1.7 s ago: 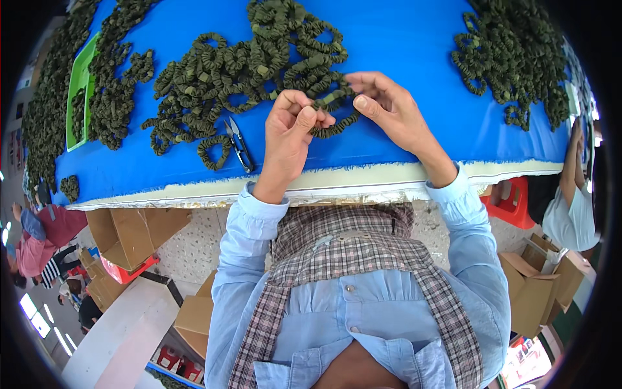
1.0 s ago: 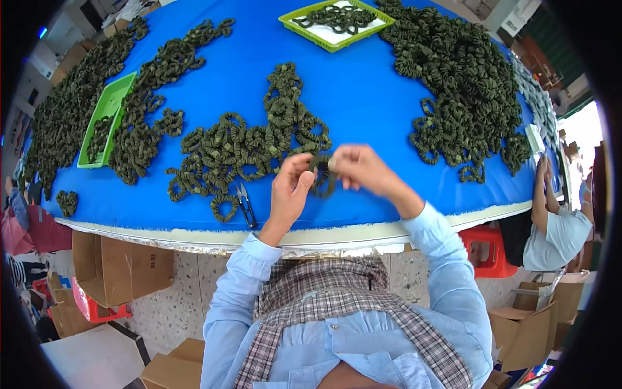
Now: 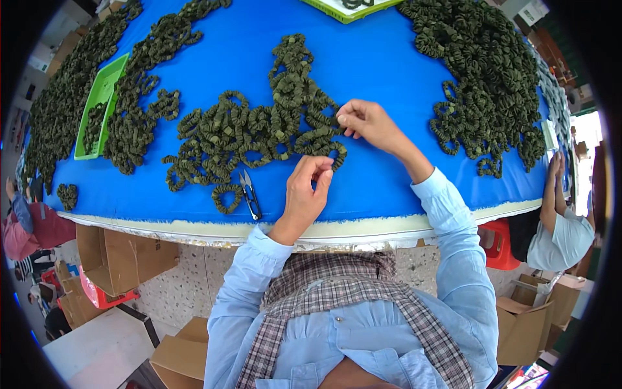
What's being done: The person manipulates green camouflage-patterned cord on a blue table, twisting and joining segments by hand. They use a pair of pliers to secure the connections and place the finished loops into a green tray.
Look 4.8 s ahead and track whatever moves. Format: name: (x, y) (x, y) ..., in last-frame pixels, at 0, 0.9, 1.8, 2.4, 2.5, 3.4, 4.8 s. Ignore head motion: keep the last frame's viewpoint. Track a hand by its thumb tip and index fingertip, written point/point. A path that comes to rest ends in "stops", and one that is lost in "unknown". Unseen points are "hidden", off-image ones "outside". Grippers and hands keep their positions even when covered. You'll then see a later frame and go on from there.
left hand: (330, 170)/(329, 162) (408, 159)/(402, 149) (408, 158)/(403, 148) (404, 158)/(403, 152) (405, 159)/(401, 150) (406, 156)/(400, 141) (325, 173)/(322, 162)
right hand: (340, 118)/(341, 120) outside outside outside outside (478, 261)/(479, 268) (338, 168)/(338, 161)

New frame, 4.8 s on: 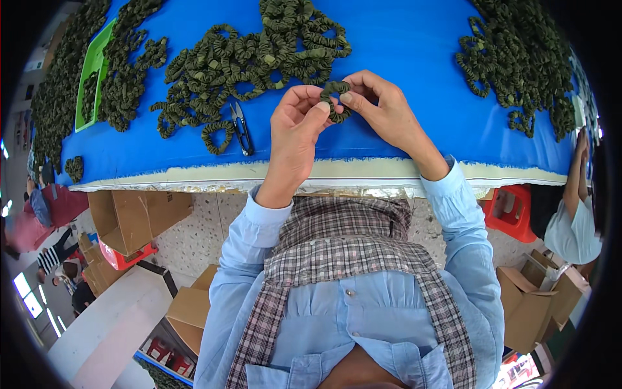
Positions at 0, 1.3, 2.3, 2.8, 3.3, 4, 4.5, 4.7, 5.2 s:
dark green ruched fabric loop: (335, 101) (348, 102) (338, 116) (331, 113) (339, 112) (331, 112) (323, 118) (327, 113) (329, 112)
left hand: (325, 103)/(322, 90) (310, 88)/(312, 94) (318, 103)/(316, 114) (295, 103)/(296, 112) (308, 93)/(312, 113) (296, 91)/(307, 101) (302, 100)/(315, 101) (312, 99)/(321, 99) (296, 98)/(296, 88)
right hand: (343, 98)/(345, 90) (402, 84)/(387, 63) (331, 116)/(330, 104) (361, 90)/(341, 72) (330, 115)/(324, 93) (351, 106)/(352, 104) (335, 110)/(330, 89) (336, 109)/(333, 85) (359, 95)/(355, 89)

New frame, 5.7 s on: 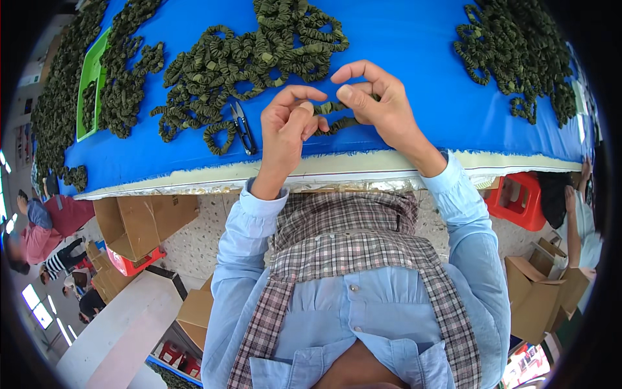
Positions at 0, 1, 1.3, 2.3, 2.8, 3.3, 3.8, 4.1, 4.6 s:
dark green ruched fabric loop: (333, 116) (346, 109) (331, 107) (337, 108) (332, 109) (341, 109) (329, 105) (336, 109) (343, 108)
left hand: (312, 103)/(319, 99) (314, 97)/(319, 81) (286, 95)/(291, 81) (312, 97)/(316, 108) (327, 99)/(329, 103) (327, 98)/(323, 109) (289, 90)/(301, 101) (322, 100)/(320, 110) (319, 96)/(318, 109)
right hand: (341, 92)/(335, 78) (330, 112)/(326, 106) (339, 105)/(340, 100) (345, 106)/(335, 88) (353, 98)/(338, 75) (333, 115)/(324, 95) (342, 104)/(339, 94) (346, 86)/(337, 73) (332, 110)/(331, 96)

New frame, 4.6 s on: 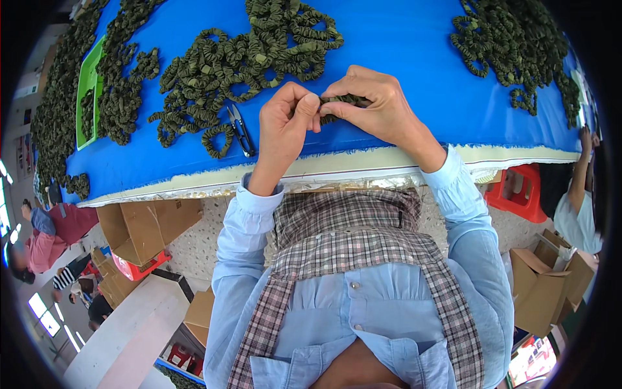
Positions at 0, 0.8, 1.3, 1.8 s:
left hand: (315, 95)/(314, 108) (311, 89)/(319, 98) (310, 91)/(315, 103) (301, 99)/(310, 108)
right hand: (328, 109)/(327, 95) (329, 105)/(324, 74) (341, 94)/(331, 77) (333, 106)/(330, 89)

